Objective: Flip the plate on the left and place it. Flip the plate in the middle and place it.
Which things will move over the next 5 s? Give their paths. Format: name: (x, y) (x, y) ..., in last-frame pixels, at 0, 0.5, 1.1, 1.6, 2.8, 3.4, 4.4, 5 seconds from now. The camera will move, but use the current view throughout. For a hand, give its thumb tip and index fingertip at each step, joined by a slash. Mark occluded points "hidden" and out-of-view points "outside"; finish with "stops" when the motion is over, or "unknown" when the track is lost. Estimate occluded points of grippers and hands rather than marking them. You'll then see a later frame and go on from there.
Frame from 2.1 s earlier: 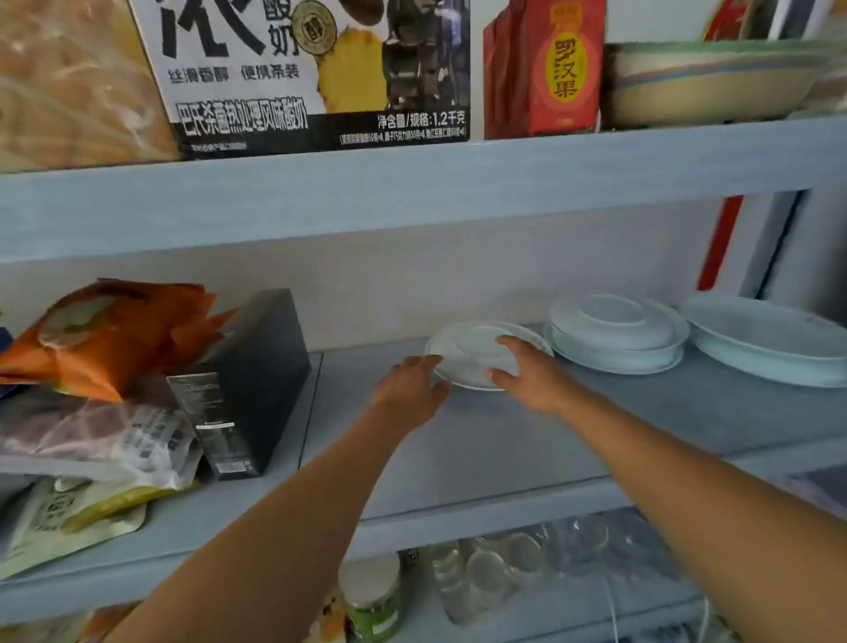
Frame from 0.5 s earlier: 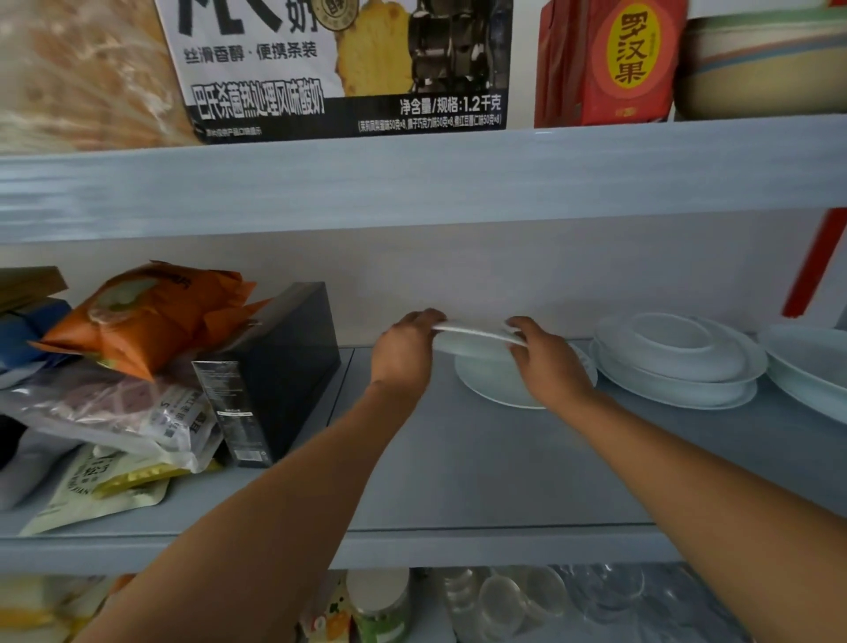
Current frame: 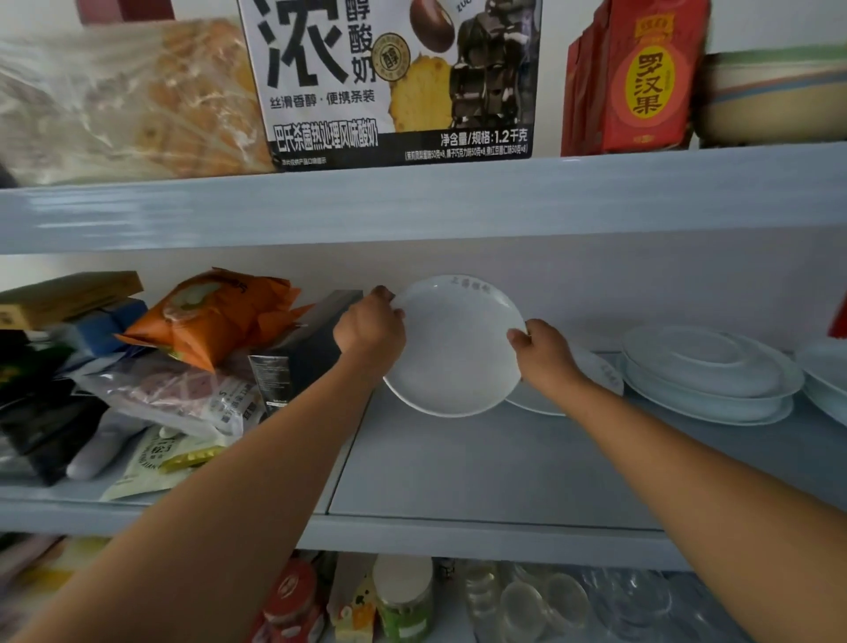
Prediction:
small white plate: (454, 346) (428, 409) (423, 430) (417, 442) (421, 433) stops
large white plate: (569, 382) (569, 382) (569, 382) (569, 382) (569, 382) (560, 376) (558, 365) (640, 458)
left hand: (396, 306)/(387, 300) (363, 382)/(365, 374) (360, 408)/(359, 404) (355, 418)/(359, 410) (468, 353)/(468, 349) (488, 368)/(483, 367) (489, 375)/(482, 374) (541, 473)/(533, 470)
right hand: (512, 328)/(516, 345) (489, 397)/(488, 408) (481, 411)/(487, 420) (479, 429)/(480, 440) (599, 350)/(615, 372) (613, 389)/(628, 402) (628, 393)/(626, 401) (732, 477)/(740, 503)

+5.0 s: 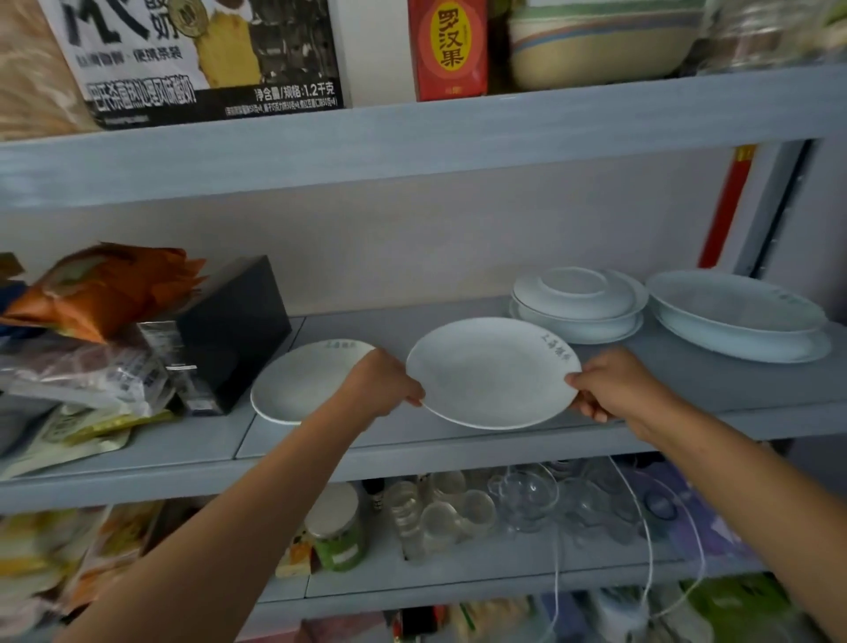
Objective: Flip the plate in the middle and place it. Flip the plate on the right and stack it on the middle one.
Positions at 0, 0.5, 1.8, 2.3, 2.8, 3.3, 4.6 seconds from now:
large white plate: (492, 373) (492, 400) (491, 411) stops
small white plate: (574, 290) (574, 290) (574, 290) (571, 288) (566, 295) (555, 294) (406, 252)
left hand: (420, 397)/(414, 395) (420, 423)/(410, 417) (449, 361)/(439, 344) (548, 308)/(553, 283) (549, 300)/(531, 272) (536, 293)/(516, 291) (351, 276)/(334, 265)
right hand: (570, 380)/(573, 399) (571, 413)/(570, 434) (580, 357)/(594, 388) (579, 294)/(591, 279) (566, 293)/(592, 287) (534, 298)/(558, 284) (448, 237)/(458, 234)

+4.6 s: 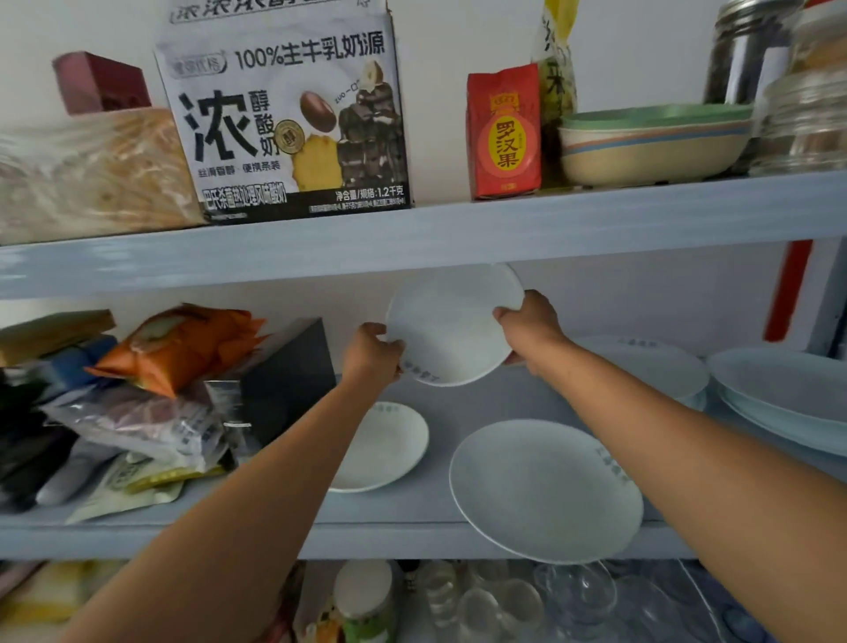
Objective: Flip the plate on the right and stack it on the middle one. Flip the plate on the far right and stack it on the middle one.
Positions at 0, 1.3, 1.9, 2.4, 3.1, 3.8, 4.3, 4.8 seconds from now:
small white plate: (454, 322) (388, 427) (387, 430) stops
large white plate: (638, 369) (638, 369) (638, 369) (638, 369) (638, 369) (638, 365) (633, 349) (588, 341)
left hand: (400, 344)/(385, 332) (334, 441)/(329, 448) (340, 437)/(324, 431) (395, 405)/(379, 413) (547, 375)/(531, 396) (578, 379)/(573, 386) (576, 379)/(567, 380) (519, 372)/(520, 373)
right hand: (497, 311)/(506, 308) (453, 409)/(447, 417) (450, 401)/(454, 414) (458, 382)/(472, 389) (629, 362)/(646, 354) (691, 391)/(696, 396) (692, 388)/(677, 388) (660, 349)/(652, 363)

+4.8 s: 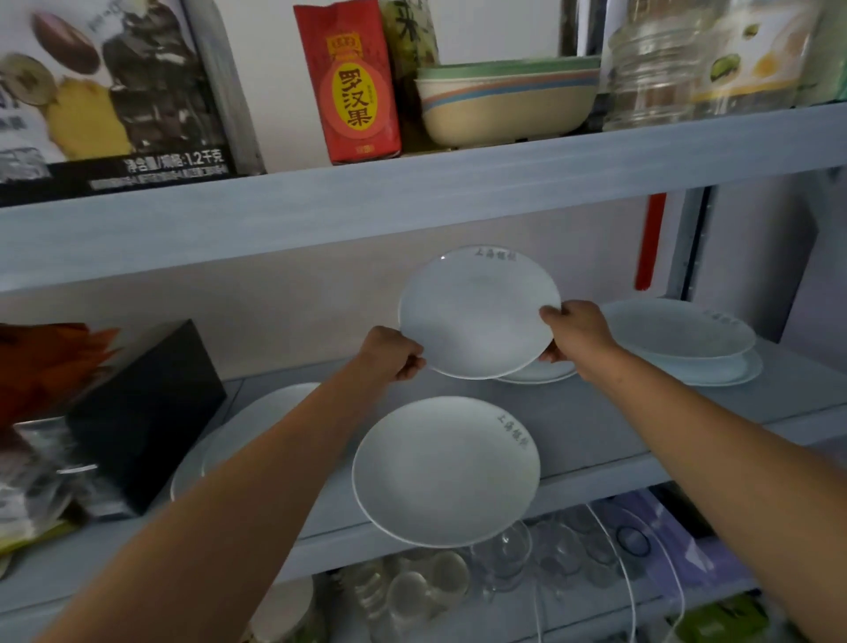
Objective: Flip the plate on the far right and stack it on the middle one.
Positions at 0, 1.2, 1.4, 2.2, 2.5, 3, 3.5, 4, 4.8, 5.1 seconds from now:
large white plate: (479, 312) (460, 449) (462, 448) (462, 447) (467, 466) stops
large white plate: (678, 329) (678, 329) (678, 329) (678, 329) (678, 329) (672, 328) (667, 328) (664, 330) (547, 310) (468, 328)
left hand: (418, 352)/(419, 352) (366, 475)/(357, 491) (369, 469)/(359, 486) (433, 421)/(417, 443) (500, 375)/(487, 401) (598, 315)/(595, 335) (597, 331)/(597, 341) (606, 339)/(610, 344) (469, 344)/(470, 349) (380, 374)/(380, 372)
right hand: (546, 311)/(540, 325) (539, 417)/(549, 440) (535, 416)/(545, 433) (539, 422)/(560, 431) (587, 389)/(591, 408) (754, 337)/(755, 346) (764, 338)/(755, 355) (762, 349)/(742, 351) (640, 327)/(622, 335) (557, 345)/(547, 351)

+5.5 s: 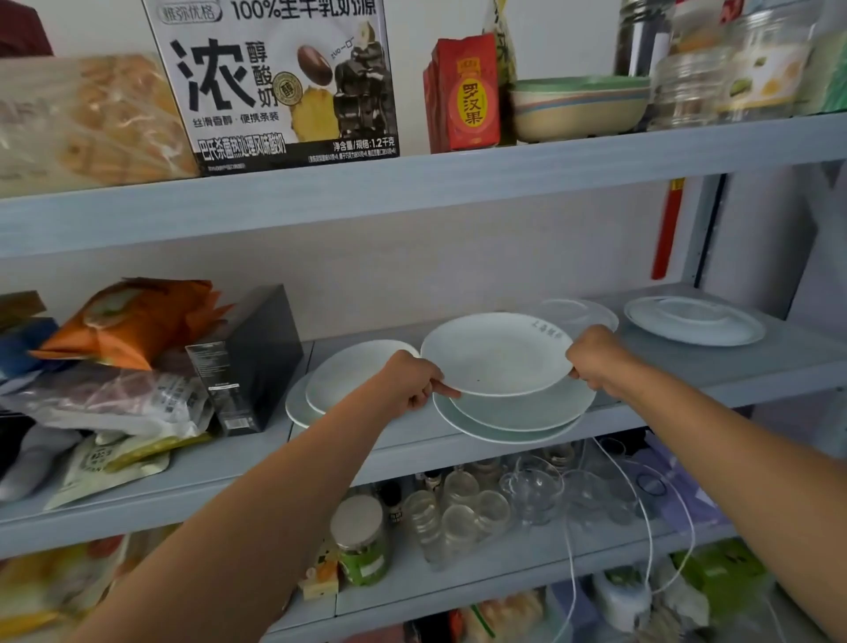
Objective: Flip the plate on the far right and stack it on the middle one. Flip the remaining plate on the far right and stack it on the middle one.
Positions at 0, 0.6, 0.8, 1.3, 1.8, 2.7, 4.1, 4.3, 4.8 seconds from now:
large white plate: (498, 354) (503, 379) (506, 381) (509, 374) stops
small white plate: (693, 317) (693, 317) (693, 317) (693, 317) (693, 317) (697, 314) (690, 331) (689, 330) (674, 320)
left hand: (431, 381)/(430, 383) (432, 403)/(437, 407) (438, 400)/(440, 410) (467, 370)/(467, 379) (552, 337)/(552, 342) (680, 346)/(670, 299) (670, 343)/(681, 310) (674, 353)/(682, 313) (647, 298)/(632, 305)
right hand: (580, 359)/(570, 363) (579, 378)/(578, 383) (575, 368)/(585, 378) (565, 352)/(581, 365) (632, 336)/(643, 351) (695, 330)/(712, 304) (681, 356)/(695, 323) (683, 351)/(696, 324) (709, 285)/(711, 309)

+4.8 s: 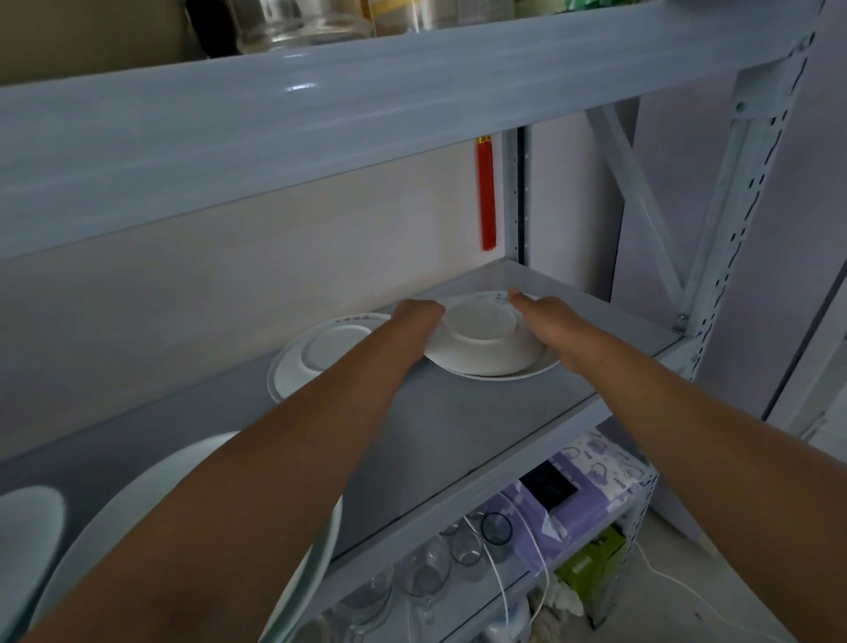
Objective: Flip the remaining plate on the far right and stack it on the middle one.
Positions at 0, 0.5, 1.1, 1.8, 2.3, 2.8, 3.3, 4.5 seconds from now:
small white plate: (483, 334) (461, 336) (457, 275) (262, 317) outside outside outside outside
left hand: (446, 312)/(435, 318) (414, 337)/(410, 327) (385, 300)/(373, 314) (188, 354)/(220, 348) outside outside outside outside
right hand: (510, 287)/(524, 307) (443, 359)/(466, 326) (516, 258)/(522, 230) (396, 278)/(394, 306) (129, 375)/(128, 397) outside (10, 529)/(38, 508) (34, 466)/(68, 485)

